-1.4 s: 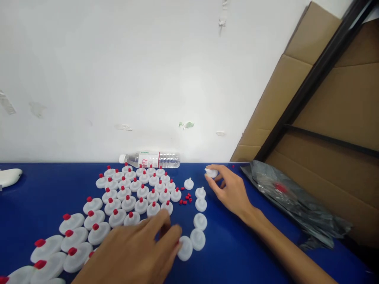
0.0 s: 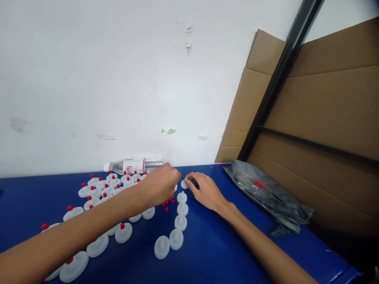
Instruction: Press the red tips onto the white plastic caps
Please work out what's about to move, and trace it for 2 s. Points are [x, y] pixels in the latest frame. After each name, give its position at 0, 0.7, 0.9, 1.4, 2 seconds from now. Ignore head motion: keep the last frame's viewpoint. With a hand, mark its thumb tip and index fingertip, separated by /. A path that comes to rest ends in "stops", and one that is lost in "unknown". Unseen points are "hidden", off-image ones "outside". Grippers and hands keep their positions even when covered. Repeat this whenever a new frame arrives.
white plastic cap: [175, 188] [178, 183] [179, 183] [175, 179] [175, 179]
left hand: [174, 180]/[172, 190] [175, 178]/[177, 180] [177, 177]/[179, 179] [164, 179]/[162, 185] [150, 200]/[148, 205]
right hand: [188, 181]/[186, 181] [187, 180]/[188, 190] [187, 180]/[189, 190] [192, 174]/[187, 181] [191, 180]/[183, 182]

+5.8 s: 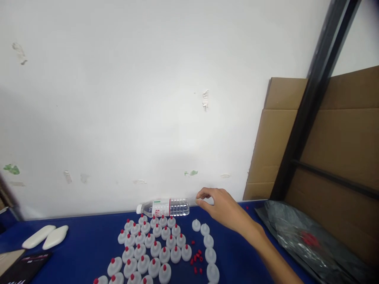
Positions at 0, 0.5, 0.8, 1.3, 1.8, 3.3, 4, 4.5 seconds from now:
white plastic cap: [165, 274] [165, 274] [177, 257] [199, 227] [223, 200] [188, 218] stops
white plastic cap: hidden hidden hidden hidden hidden [179, 221] [199, 200] [201, 207]
right hand: [200, 200]/[198, 201] [200, 225]/[196, 218] [197, 259]/[185, 224] [197, 244]/[197, 239] [218, 206]/[216, 201] [187, 207]/[181, 201] [196, 202]/[192, 201] [198, 205]/[198, 205]

